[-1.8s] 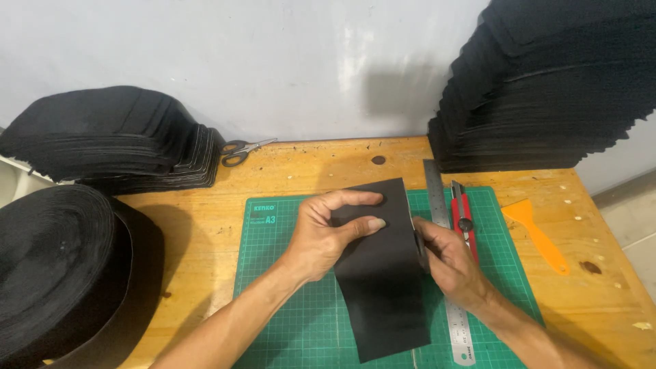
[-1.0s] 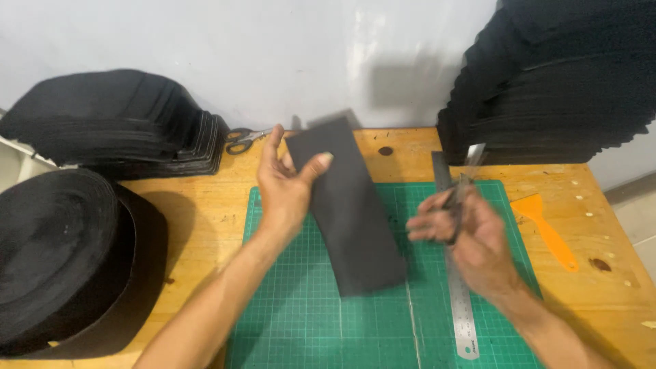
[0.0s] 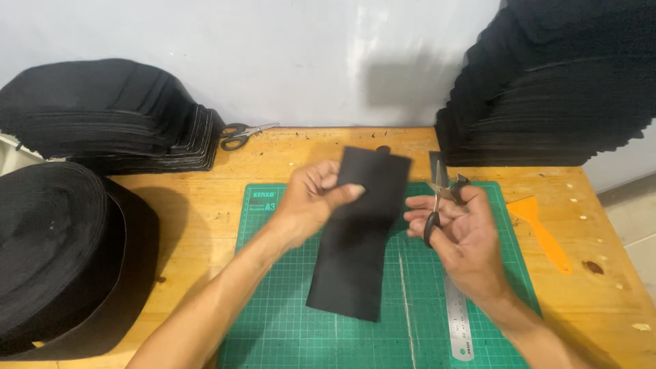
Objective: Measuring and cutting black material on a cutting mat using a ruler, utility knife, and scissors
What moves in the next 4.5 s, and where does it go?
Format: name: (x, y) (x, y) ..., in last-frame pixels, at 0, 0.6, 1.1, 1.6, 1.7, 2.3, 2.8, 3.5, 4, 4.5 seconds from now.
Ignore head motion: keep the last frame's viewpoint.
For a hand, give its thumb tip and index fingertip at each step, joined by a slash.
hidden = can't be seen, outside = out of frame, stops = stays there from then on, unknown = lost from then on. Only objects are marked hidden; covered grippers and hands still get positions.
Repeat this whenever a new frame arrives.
black rectangular fabric piece: (359, 234) (368, 242) (342, 175) (345, 176) (344, 177) (338, 180) (343, 161) (374, 229) (358, 254) (327, 191)
black-handled scissors: (442, 199) (479, 178) (426, 210) (457, 185) (464, 182) (450, 192) (434, 202) (459, 193) (463, 186) (478, 176)
left hand: (363, 189)/(361, 171) (377, 216)/(375, 212) (313, 151)/(312, 154) (391, 222)/(382, 193) (397, 231)/(387, 198) (399, 224)/(386, 196) (329, 156)/(331, 147) (372, 210)/(378, 174) (374, 237)/(380, 215) (330, 172)/(332, 173)
right hand: (418, 224)/(444, 195) (453, 191)/(484, 178) (410, 228)/(420, 213) (433, 206)/(462, 182) (440, 202)/(470, 181) (426, 211)/(451, 189) (421, 224)/(438, 201) (436, 211)/(452, 191) (439, 203)/(466, 183) (462, 195)/(480, 178)

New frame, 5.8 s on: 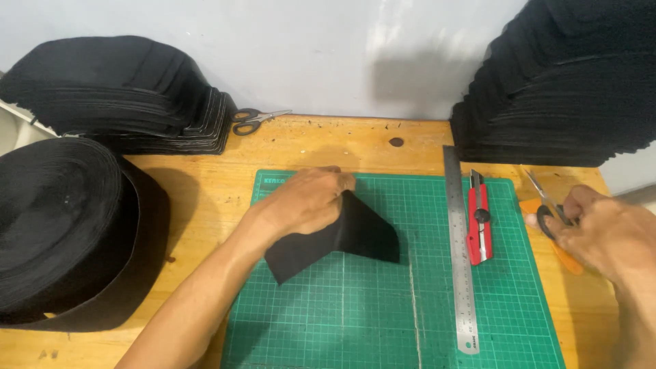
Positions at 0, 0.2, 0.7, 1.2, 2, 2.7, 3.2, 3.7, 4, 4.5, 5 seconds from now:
black rectangular fabric piece: (336, 236) (356, 225) (348, 218) (359, 221) (369, 236) (363, 239) (363, 239) (363, 239) (363, 239) (363, 239) (359, 235)
black-handled scissors: (548, 207) (531, 221) (525, 225) stops
steel ruler: (459, 248) (459, 248) (459, 248) (459, 248) (450, 232) (442, 245) (434, 236) (339, 239) (285, 261) (272, 277) (280, 296)
left hand: (324, 196)/(339, 202) (349, 200)/(345, 195) (359, 196)/(366, 201) (365, 233)/(332, 159) (374, 217)/(348, 139) (284, 135)/(287, 135) (291, 127)/(281, 138) (368, 217)/(366, 230) (309, 250)/(317, 250) (304, 268)/(316, 258) (309, 305)/(312, 288)
right hand: (572, 225)/(565, 223) (516, 227)/(561, 241) (522, 237)/(551, 254) (457, 251)/(483, 257) (446, 268)/(457, 252) (422, 175)/(434, 164) (435, 158)/(432, 152) (406, 191)/(413, 189) (407, 226)/(414, 216) (398, 253)/(396, 230) (387, 269)/(378, 247)

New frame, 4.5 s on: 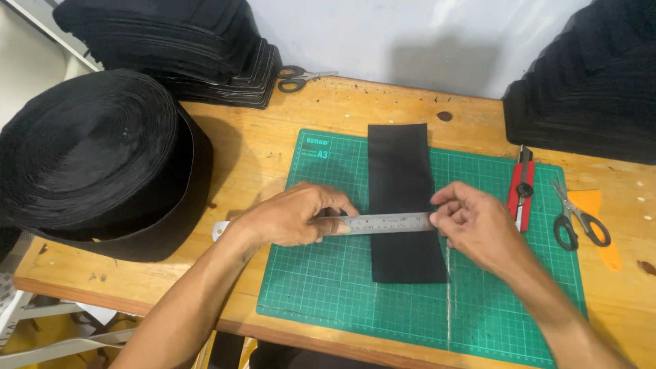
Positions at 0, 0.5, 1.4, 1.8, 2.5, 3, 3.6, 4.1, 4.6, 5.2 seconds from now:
black rectangular fabric piece: (403, 203) (401, 203) (439, 172) stops
steel ruler: (328, 225) (334, 246) (356, 230) (363, 220) (365, 235) (362, 245) stops
left hand: (345, 228)/(356, 220) (346, 264)/(349, 248) (366, 239)/(377, 221) (378, 234)/(396, 212) (374, 243)/(395, 223) (371, 252)/(395, 231) (374, 255)/(397, 232) (374, 257)/(399, 234) stops
right hand: (436, 225)/(436, 204) (424, 240)/(416, 217) (465, 178)/(468, 174) (467, 184)/(452, 180) (467, 230)/(454, 216) (463, 243)/(455, 217) (463, 250)/(455, 216) (466, 252)/(467, 246) stops

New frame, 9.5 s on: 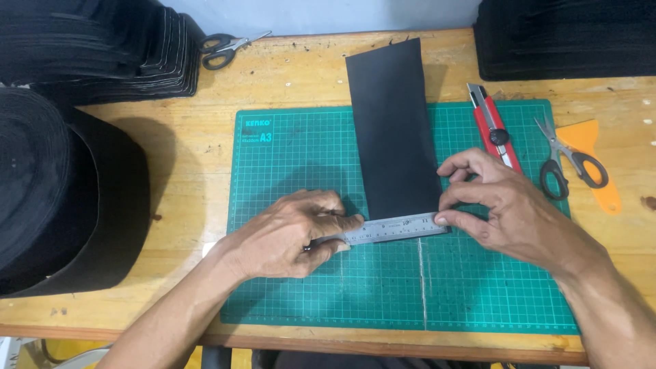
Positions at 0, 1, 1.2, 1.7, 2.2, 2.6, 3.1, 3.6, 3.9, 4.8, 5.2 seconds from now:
steel ruler: (326, 237) (324, 237) (326, 237) (346, 237) (328, 241) (326, 236) (326, 238) (325, 238) (325, 237) (329, 234) (331, 234)
red utility knife: (494, 131) (494, 131) (494, 131) (494, 131) (494, 131) (494, 131) (498, 136) (521, 144) (636, 193) (561, 262) (576, 278)
left hand: (341, 248)/(363, 222) (339, 248)/(362, 224) (338, 246)/(362, 224) (354, 228)/(383, 226) (404, 230)/(415, 233) (412, 231)/(412, 234) (418, 234)/(409, 233) (414, 235)/(417, 231) (414, 234)/(421, 230) (407, 236)/(433, 229) (408, 233)/(431, 230)
right hand: (439, 224)/(440, 219) (438, 222)/(438, 220) (439, 223)/(439, 220) (439, 222)/(440, 220) (439, 222)/(443, 219) (478, 178)/(469, 175) (487, 150)/(501, 143) (540, 139)/(516, 120) (643, 188)/(613, 140) (523, 265)/(533, 227) (550, 264)/(555, 230)

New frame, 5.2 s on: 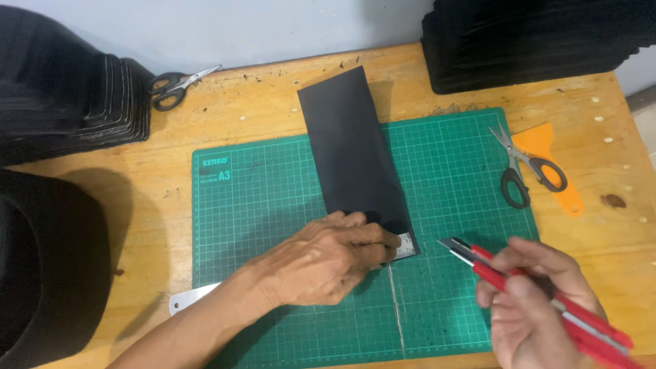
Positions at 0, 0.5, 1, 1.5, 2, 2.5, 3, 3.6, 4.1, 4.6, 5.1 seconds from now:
red utility knife: (538, 299) (478, 313) (470, 311) (467, 312) (451, 314) (450, 317) (451, 320) (455, 318) (453, 316) (448, 314) (449, 327)
right hand: (515, 284)/(516, 247) (444, 291)/(450, 266) (442, 294)/(443, 270) (438, 295)/(438, 273) (430, 292)/(425, 276) (436, 292)/(426, 278) (449, 297)/(429, 282) (445, 291)/(436, 278) (428, 291)/(429, 275) (424, 293)/(428, 273) (443, 307)/(431, 286)

